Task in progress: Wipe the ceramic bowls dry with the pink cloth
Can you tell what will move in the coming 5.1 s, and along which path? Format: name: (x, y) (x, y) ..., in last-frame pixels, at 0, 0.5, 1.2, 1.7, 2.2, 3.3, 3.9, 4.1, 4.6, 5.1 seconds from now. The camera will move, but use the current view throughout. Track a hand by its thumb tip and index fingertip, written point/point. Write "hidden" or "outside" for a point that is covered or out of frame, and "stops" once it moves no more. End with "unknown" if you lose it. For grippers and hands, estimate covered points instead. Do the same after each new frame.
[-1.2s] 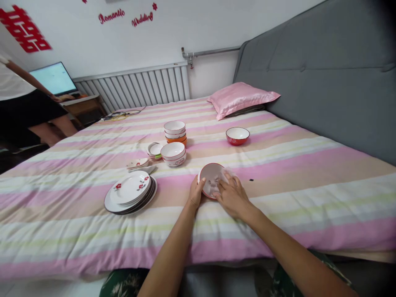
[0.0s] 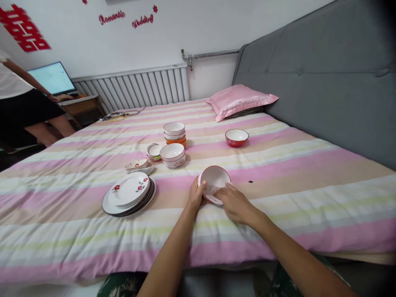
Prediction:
white ceramic bowl with red rim: (214, 183) (214, 183) (216, 187) (217, 186) (218, 184) (215, 184) (219, 183) (219, 183) (219, 185) (217, 193)
pink cloth: (213, 191) (217, 188) (221, 184) (217, 184) (216, 195) (216, 189) (214, 196) (215, 193) (239, 167) (212, 176)
left hand: (205, 181)/(207, 175) (205, 182)/(207, 174) (214, 191)/(210, 174) (214, 192)/(211, 173) (213, 188)/(210, 174) (211, 185)/(209, 175) (212, 186)/(209, 175) (212, 186)/(209, 175) (211, 186)/(208, 174) (216, 192)/(213, 179)
right hand: (226, 201)/(213, 197) (220, 189)/(216, 187) (223, 179)/(220, 177) (217, 195)/(207, 183) (218, 196)/(215, 203) (218, 187)/(212, 181) (218, 196)/(207, 192) (216, 191)/(207, 193) (244, 168)/(236, 165) (221, 181)/(211, 166)

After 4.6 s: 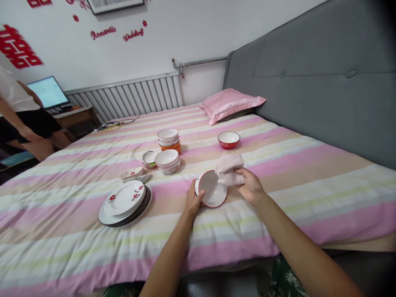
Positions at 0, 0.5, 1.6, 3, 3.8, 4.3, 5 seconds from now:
white ceramic bowl with red rim: (212, 188) (211, 196) (210, 197) (206, 193) (208, 191) (211, 187) (214, 186)
pink cloth: (230, 169) (204, 180) (202, 184) (205, 182) (205, 179) (217, 176) (234, 171)
left hand: (204, 189)/(202, 178) (209, 195)/(206, 183) (211, 199)/(208, 191) (212, 196)/(206, 180) (209, 198)/(206, 184) (210, 197)/(204, 179) (214, 200)/(201, 175)
right hand: (234, 170)/(227, 167) (212, 184)/(202, 171) (204, 187)/(199, 186) (214, 183)/(204, 177) (209, 183)/(200, 182) (221, 180)/(210, 171) (217, 177)/(208, 173)

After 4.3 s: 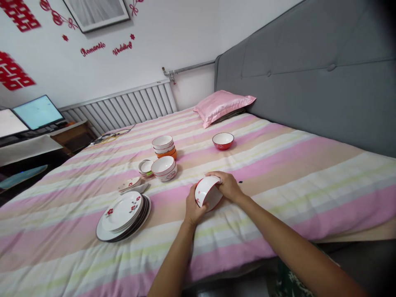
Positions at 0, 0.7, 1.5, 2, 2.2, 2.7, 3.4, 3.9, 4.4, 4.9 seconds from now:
white ceramic bowl with red rim: (208, 192) (210, 190) (209, 192) (209, 193) (209, 192) (208, 191) (201, 170) (196, 160) (195, 163) (195, 165)
pink cloth: (212, 180) (228, 173) (223, 182) (220, 186) (219, 188) (217, 187) (211, 167) (211, 154) (203, 154) (201, 159)
left hand: (208, 202)/(201, 184) (212, 205)/(197, 181) (209, 205)/(203, 184) (209, 203)/(202, 185) (208, 202)/(201, 185) (207, 200)/(201, 184) (195, 170)/(193, 164) (191, 164)/(192, 163) stops
right hand: (217, 184)/(206, 175) (212, 181)/(203, 178) (218, 184)/(210, 174) (216, 184)/(213, 178) (215, 183)/(214, 178) (214, 182)/(214, 179) (207, 161)/(206, 159) (209, 151)/(210, 147) (201, 151)/(204, 146) (205, 159)/(199, 152)

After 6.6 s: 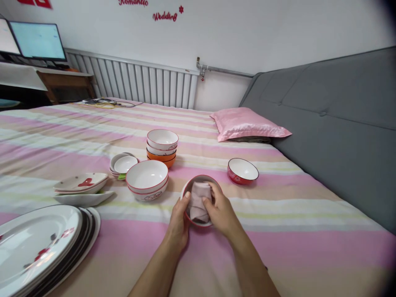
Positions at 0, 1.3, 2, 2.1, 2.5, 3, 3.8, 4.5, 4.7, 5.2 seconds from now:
white ceramic bowl with red rim: (199, 200) (191, 195) (198, 195) (189, 196) stops
pink cloth: (200, 202) (221, 201) (221, 190) (222, 190) (214, 192) (198, 193) (193, 208) (206, 205) (209, 202) (194, 201)
left hand: (191, 192)/(196, 188) (180, 186)/(185, 187) (186, 190)/(178, 192) (185, 190)/(175, 191) (204, 214)/(205, 185) (200, 201)/(190, 176) (179, 186)/(194, 179) (210, 213)/(210, 195) (208, 207)/(205, 195) (182, 190)/(193, 181)
right hand: (205, 198)/(203, 183) (227, 203)/(220, 192) (230, 185)/(231, 184) (230, 185)/(231, 183) (219, 185)/(217, 181) (211, 187)/(204, 178) (203, 201)/(216, 211) (223, 181)/(220, 185) (224, 181)/(220, 188) (215, 190)/(223, 202)

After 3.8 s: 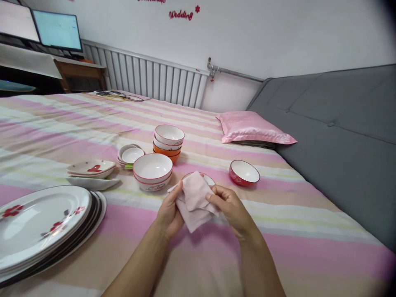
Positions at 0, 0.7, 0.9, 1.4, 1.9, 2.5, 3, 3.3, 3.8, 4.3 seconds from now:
white ceramic bowl with red rim: (202, 181) (202, 181) (202, 181) (202, 181) (202, 181) (202, 181) (202, 193) (202, 194) (198, 195) hidden
pink cloth: (195, 200) (207, 198) (210, 196) (197, 194) (200, 200) (234, 177) (201, 202) (200, 208) (214, 198) (202, 209)
left hand: (184, 178)/(198, 173) (211, 205)/(212, 190) (209, 200)/(207, 190) (186, 183)/(196, 176) (198, 192)/(207, 186) (177, 186)/(174, 183) (196, 193)/(193, 184) (202, 193)/(197, 188) (202, 190)/(197, 189) unknown
right hand: (205, 193)/(217, 204) (226, 177)/(223, 181) (227, 177)/(223, 183) (218, 185)/(224, 197) (205, 196)/(202, 190) (230, 185)/(237, 186) (203, 207)/(202, 205) (204, 215)/(199, 213) (214, 197)/(208, 188) (194, 202)/(187, 187)

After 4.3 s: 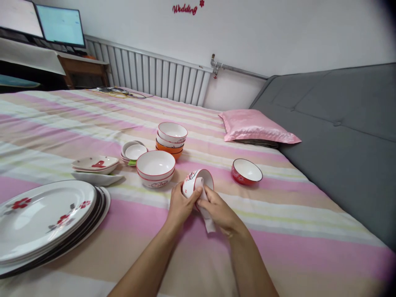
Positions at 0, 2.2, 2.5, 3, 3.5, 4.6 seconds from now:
white ceramic bowl with red rim: hidden (203, 190) (203, 190) (206, 191) (211, 193) (204, 185)
pink cloth: (205, 205) hidden (215, 197) (221, 190) (221, 196) (211, 197)

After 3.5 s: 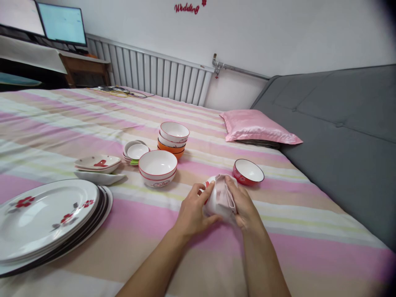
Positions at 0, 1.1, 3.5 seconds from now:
white ceramic bowl with red rim: (213, 193) (207, 185) hidden
pink cloth: (224, 196) (214, 197) (220, 202)
left hand: (219, 218)/(214, 183) (209, 207)/(199, 178) unknown
right hand: (226, 175)/(218, 179) (209, 186)/(207, 186) (217, 180)/(214, 187)

